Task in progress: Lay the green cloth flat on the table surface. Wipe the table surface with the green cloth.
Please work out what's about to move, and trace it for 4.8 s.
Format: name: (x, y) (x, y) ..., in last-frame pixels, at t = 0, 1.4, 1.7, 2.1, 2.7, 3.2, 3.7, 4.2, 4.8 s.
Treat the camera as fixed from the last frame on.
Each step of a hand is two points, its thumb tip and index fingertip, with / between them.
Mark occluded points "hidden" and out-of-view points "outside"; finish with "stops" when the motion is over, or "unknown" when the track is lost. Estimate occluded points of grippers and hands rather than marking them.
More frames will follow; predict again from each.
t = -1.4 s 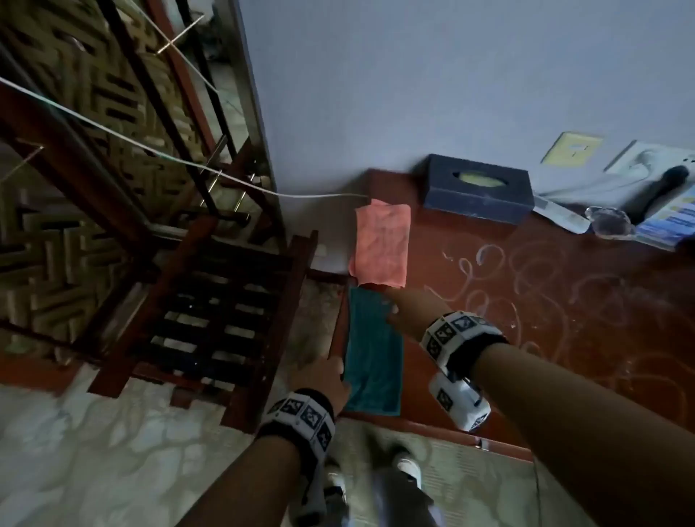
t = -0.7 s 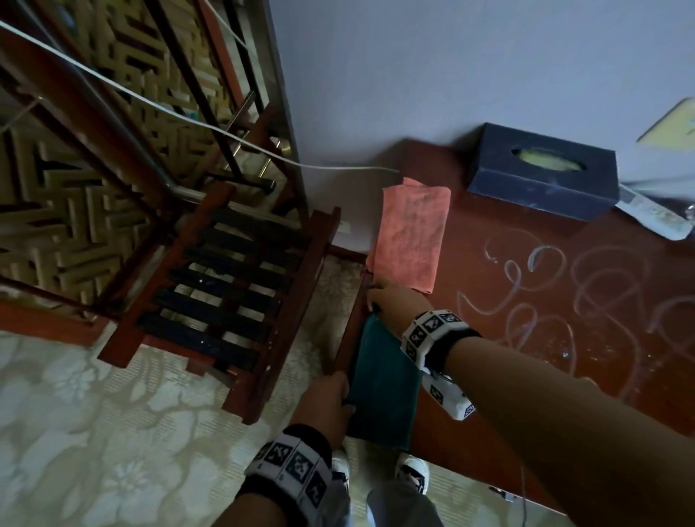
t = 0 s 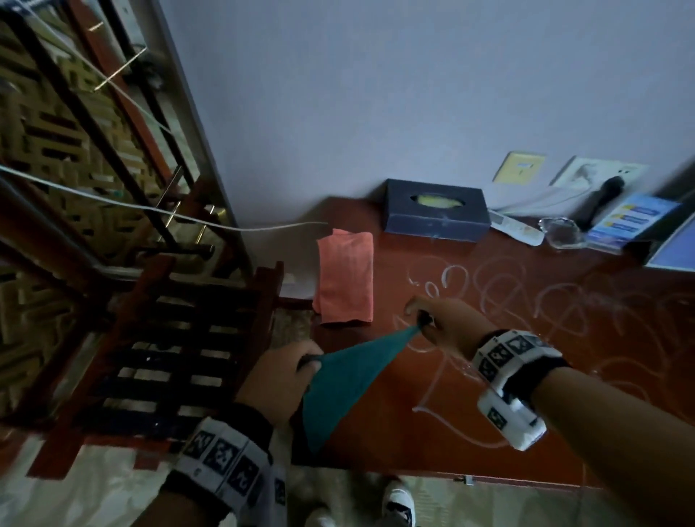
green cloth: (347, 377) (433, 261) (430, 272) (426, 271) (421, 262) (422, 292) (421, 276) (424, 289) (429, 337)
left hand: (317, 361)/(325, 364) (394, 271)/(397, 273) (397, 308)/(402, 307) (378, 387)/(374, 351) (378, 379)/(365, 341) (379, 379)/(366, 344) (377, 370)/(355, 339) (384, 372)/(364, 334) (386, 368)/(363, 334)
right hand: (421, 326)/(406, 320) (485, 290)/(479, 290) (476, 300)/(467, 296) (423, 278)/(423, 254) (392, 271)/(400, 250) (391, 308)/(398, 282) (387, 284)/(397, 261) (387, 301)/(399, 276) (389, 355)/(400, 320)

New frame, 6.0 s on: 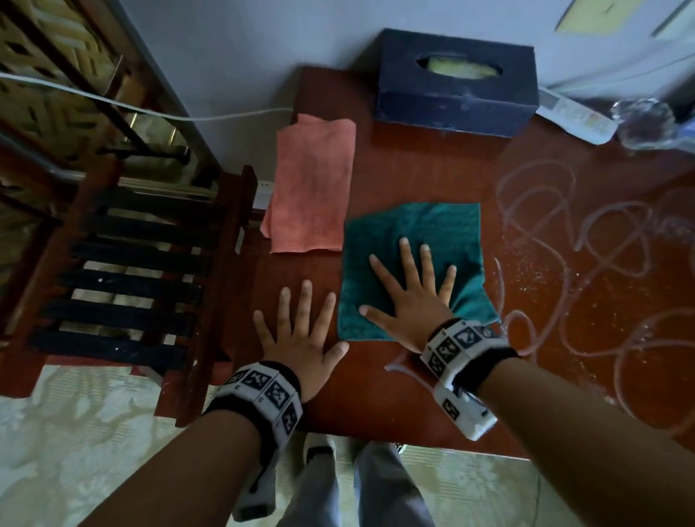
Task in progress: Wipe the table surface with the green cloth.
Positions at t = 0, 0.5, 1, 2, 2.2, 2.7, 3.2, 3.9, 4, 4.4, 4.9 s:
green cloth: (414, 272) (413, 318) (411, 324) (448, 376) (459, 383) (468, 382) (480, 375) (488, 335) (490, 325) (495, 281) (492, 230)
left hand: (346, 340)/(330, 294) (344, 338)/(331, 293) (346, 338)/(331, 294) (350, 335)/(333, 287) (380, 328)/(377, 285) (428, 278)/(424, 240) (442, 261)/(433, 225) (442, 260)/(434, 224) (442, 260)/(434, 224) (448, 262)/(434, 225) (448, 273)/(434, 227)
right hand: (360, 305)/(371, 254) (371, 376)/(370, 318) (362, 321)/(376, 279) (422, 426)/(411, 373) (436, 407)/(439, 352) (431, 399)/(439, 344) (454, 399)/(441, 342) (469, 361)/(448, 309) (469, 352)/(449, 301) (467, 299)/(452, 255) (456, 238)/(455, 192)

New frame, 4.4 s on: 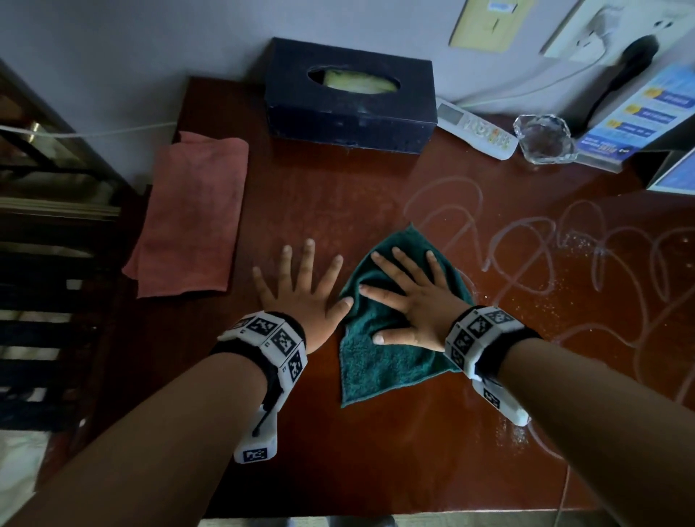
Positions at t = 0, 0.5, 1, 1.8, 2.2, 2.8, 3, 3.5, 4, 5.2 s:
green cloth: (401, 314) (401, 255) (417, 215) (440, 206) (461, 207) (471, 259) (472, 272) (478, 322) (491, 382) (512, 434)
left hand: (351, 295)/(338, 253) (354, 306)/(338, 255) (356, 316)/(339, 258) (358, 315)/(340, 257) (359, 314)/(340, 257) (360, 312)/(339, 255) (361, 312)/(339, 254) (383, 323)/(368, 274) (405, 345)/(383, 301) (408, 344)/(385, 300)
right hand: (372, 336)/(357, 286) (363, 267)/(362, 215) (376, 201)/(406, 171) (405, 209)/(419, 169) (416, 200)/(449, 168) (420, 258)/(463, 225) (421, 271)/(464, 237) (426, 328)/(462, 279) (451, 409)/(468, 338) (460, 464)/(467, 390)

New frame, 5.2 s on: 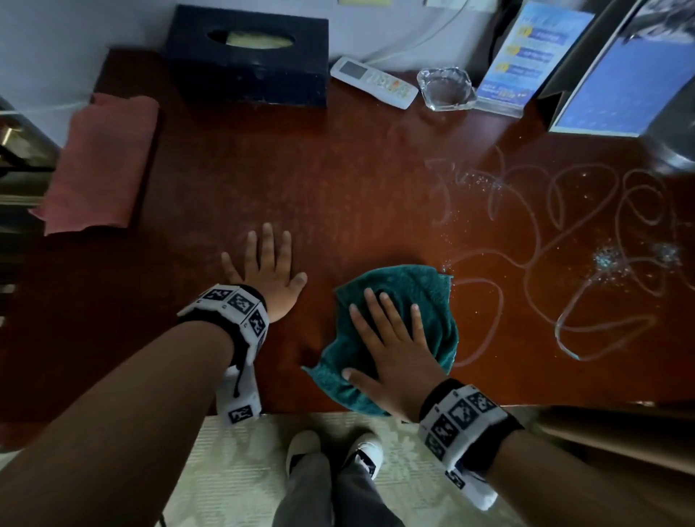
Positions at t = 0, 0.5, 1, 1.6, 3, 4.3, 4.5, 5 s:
green cloth: (391, 336) (392, 337) (434, 330) (447, 324) (425, 197) (468, 162) (467, 162) (475, 159)
left hand: (304, 269)/(283, 231) (306, 268)/(286, 231) (342, 234)/(329, 195) (377, 226)/(363, 193) (378, 226)/(362, 194) (426, 226)/(408, 192) (431, 236)/(411, 200) (438, 233)/(410, 201)
right hand: (342, 365)/(353, 301) (344, 338)/(367, 293) (402, 359)/(395, 307) (417, 340)/(408, 293) (402, 203)/(393, 168) (454, 178)/(443, 146) (450, 180)/(439, 143) (455, 171)/(451, 135)

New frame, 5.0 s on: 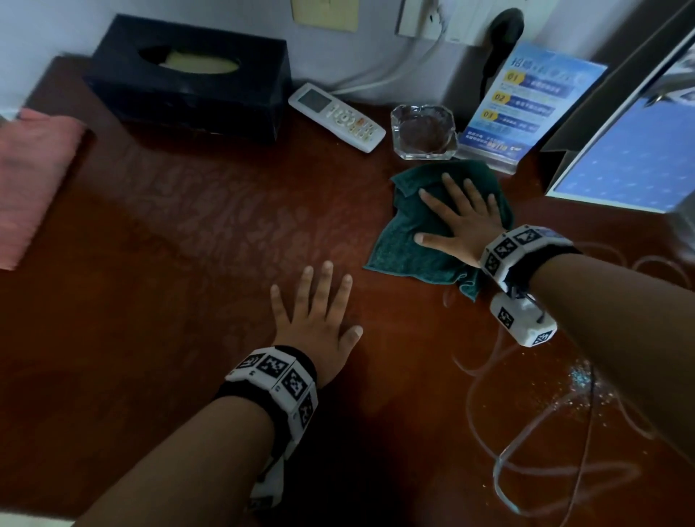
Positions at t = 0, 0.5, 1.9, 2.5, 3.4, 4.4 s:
green cloth: (442, 225) (463, 233) (452, 396) (466, 475) (474, 492) (488, 488)
left hand: (365, 322)/(345, 273) (361, 322)/(347, 273) (364, 322)/(347, 272) (407, 433)/(387, 362) (407, 423)/(388, 363) (393, 410)/(386, 360)
right hand: (414, 237)/(419, 191) (416, 233)/(446, 194) (397, 398)/(445, 347) (415, 496)/(439, 420) outside/(424, 461) (469, 461)/(461, 410)

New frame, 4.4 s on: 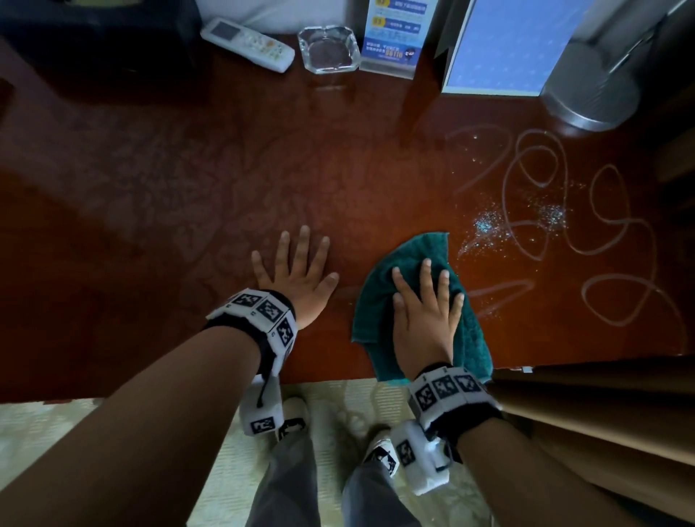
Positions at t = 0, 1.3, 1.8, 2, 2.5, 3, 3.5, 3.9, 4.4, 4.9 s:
green cloth: (419, 312) (434, 310) (458, 291) (466, 283) (477, 252) (473, 229) (469, 223) (455, 182) (445, 162) (468, 152)
left hand: (335, 271)/(325, 237) (349, 249)/(335, 232) (381, 204)/(376, 170) (399, 197)/(393, 165) (403, 200)/(394, 167) stops
right hand: (399, 290)/(393, 265) (407, 298)/(395, 274) (428, 298)/(415, 264) (435, 288)/(421, 256) (443, 250)/(425, 221) (453, 224)/(428, 205) (450, 229)/(428, 205) (435, 178)/(415, 155) (428, 149)/(422, 119) (460, 136)/(470, 108)

